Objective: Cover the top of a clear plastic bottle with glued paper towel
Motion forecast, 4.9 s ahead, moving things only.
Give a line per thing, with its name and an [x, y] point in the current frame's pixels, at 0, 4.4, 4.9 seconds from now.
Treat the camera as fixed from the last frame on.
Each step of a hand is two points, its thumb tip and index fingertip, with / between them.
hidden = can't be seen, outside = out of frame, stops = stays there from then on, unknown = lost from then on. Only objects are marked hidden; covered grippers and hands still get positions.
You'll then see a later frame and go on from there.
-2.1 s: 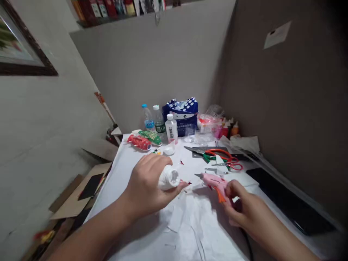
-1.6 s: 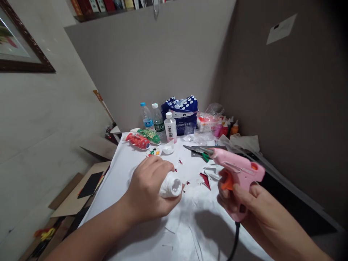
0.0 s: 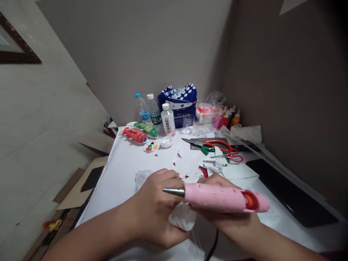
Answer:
clear plastic bottle with one paper-covered end: [163, 200] [148, 182] [148, 182]
left hand: [184, 219]/[184, 213] [168, 198]/[177, 185] [168, 198]/[177, 185]

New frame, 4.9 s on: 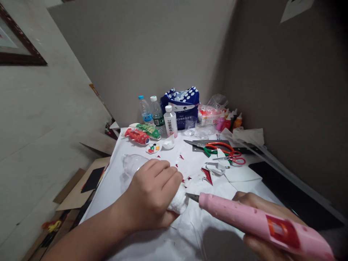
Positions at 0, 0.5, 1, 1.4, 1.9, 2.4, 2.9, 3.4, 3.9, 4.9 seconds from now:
clear plastic bottle with one paper-covered end: [153, 181] [154, 181] [156, 186] [164, 218] [160, 223] [162, 226] [156, 209] [159, 217] [166, 203] [165, 206]
pink hot glue gun: hidden [256, 210] [226, 201] stops
left hand: [173, 198]/[181, 185] [174, 195]/[180, 181] [177, 200]/[179, 185] [189, 227]/[191, 206] [187, 246]/[196, 217] [185, 249]/[203, 215] [181, 220]/[182, 202] [187, 219]/[187, 200] [180, 226]/[195, 173] [183, 200]/[172, 172]

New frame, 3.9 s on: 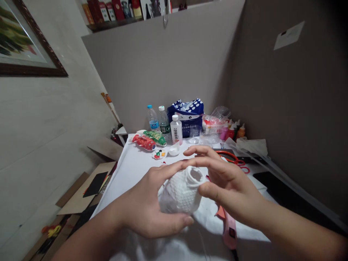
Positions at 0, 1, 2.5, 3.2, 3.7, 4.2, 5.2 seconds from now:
clear plastic bottle with one paper-covered end: [178, 197] [176, 202] [179, 178] [143, 156] [135, 154] [134, 139] [132, 143]
pink hot glue gun: [227, 220] [227, 220] [227, 220] [227, 220] [227, 220] [262, 216] [275, 247]
left hand: [189, 220]/[203, 173] [191, 198]/[182, 173] [192, 194]/[188, 168] [163, 167]/[150, 144] [156, 160]/[140, 138] [154, 146]/[136, 121] [142, 136]/[127, 131]
right hand: [195, 189]/[184, 168] [184, 231]/[190, 174] [213, 174]/[215, 194] unknown

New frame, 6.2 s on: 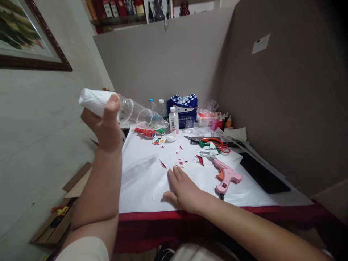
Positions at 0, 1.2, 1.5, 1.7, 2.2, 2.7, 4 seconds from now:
clear plastic bottle with one paper-covered end: [127, 110] [154, 122] [158, 122] [166, 123] [173, 122] [176, 117] [165, 160]
left hand: [115, 99]/[111, 99] [123, 104]/[127, 107] [132, 107]/[134, 109] [139, 107]/[145, 110] [149, 108]/[158, 113] [182, 129]/[183, 130] [182, 147]/[179, 145]
right hand: [162, 200]/[167, 174] [193, 142]/[198, 139] [197, 138]/[205, 137] [205, 135]/[214, 135] [204, 138]/[213, 137] [212, 131]/[218, 132] [185, 126]/[185, 128]

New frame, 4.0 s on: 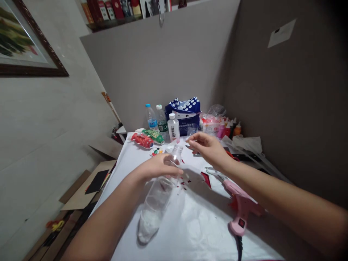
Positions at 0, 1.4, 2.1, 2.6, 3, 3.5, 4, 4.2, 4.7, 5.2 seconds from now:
clear plastic bottle with one paper-covered end: [162, 190] [169, 206] [176, 208] [175, 209] [174, 210] [175, 210] [176, 211] [175, 210] [174, 214] [177, 214]
white paper towel collar piece: hidden [209, 151] [217, 167] [206, 165] [205, 164] [202, 166] [200, 168] [209, 154] [208, 184] [208, 184]
left hand: [184, 172]/[180, 166] [194, 179]/[198, 187] [203, 188]/[201, 198] [205, 186]/[200, 192] [206, 186]/[198, 193] [204, 187]/[197, 193] [204, 184]/[200, 190] [202, 183]/[202, 189] [203, 187]/[202, 192] [202, 187]/[201, 187]
right hand: [188, 142]/[187, 143] [213, 164]/[207, 152] [213, 177]/[209, 172] [215, 169]/[211, 168] [211, 169]/[204, 168] [208, 172]/[199, 169] [205, 173]/[199, 172] [212, 162]/[207, 157] [207, 169]/[201, 166] [229, 171]/[231, 173]

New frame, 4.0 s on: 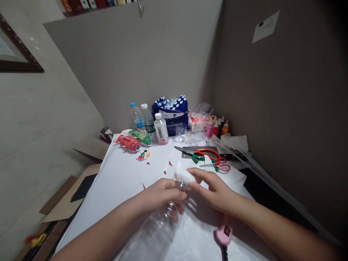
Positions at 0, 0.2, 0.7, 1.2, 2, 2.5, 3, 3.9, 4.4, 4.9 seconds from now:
clear plastic bottle with one paper-covered end: [153, 232] [152, 231] [149, 239] [153, 238] [140, 229] [141, 235] [139, 234] [136, 239] [137, 240] [142, 225]
pink hot glue gun: [226, 221] [226, 221] [226, 221] [226, 221] [243, 206] [270, 205] [227, 214] [233, 224] [242, 228] [238, 219]
white paper towel collar piece: [184, 175] [194, 160] [190, 194] stops
left hand: [187, 196]/[182, 202] [184, 195]/[184, 200] [184, 201]/[184, 206] [181, 202]/[183, 200] [169, 180]/[170, 185] [171, 194]/[173, 193] [174, 204]/[170, 195] [173, 209]/[169, 200] [175, 205]/[173, 204] unknown
right hand: [188, 182]/[182, 180] [196, 169]/[192, 162] [189, 179]/[183, 175] [212, 181]/[215, 183] [254, 228]/[251, 213] [260, 208]/[245, 199] [222, 227]/[204, 198] [225, 230]/[205, 196] [231, 232]/[211, 205] [232, 225]/[219, 210]

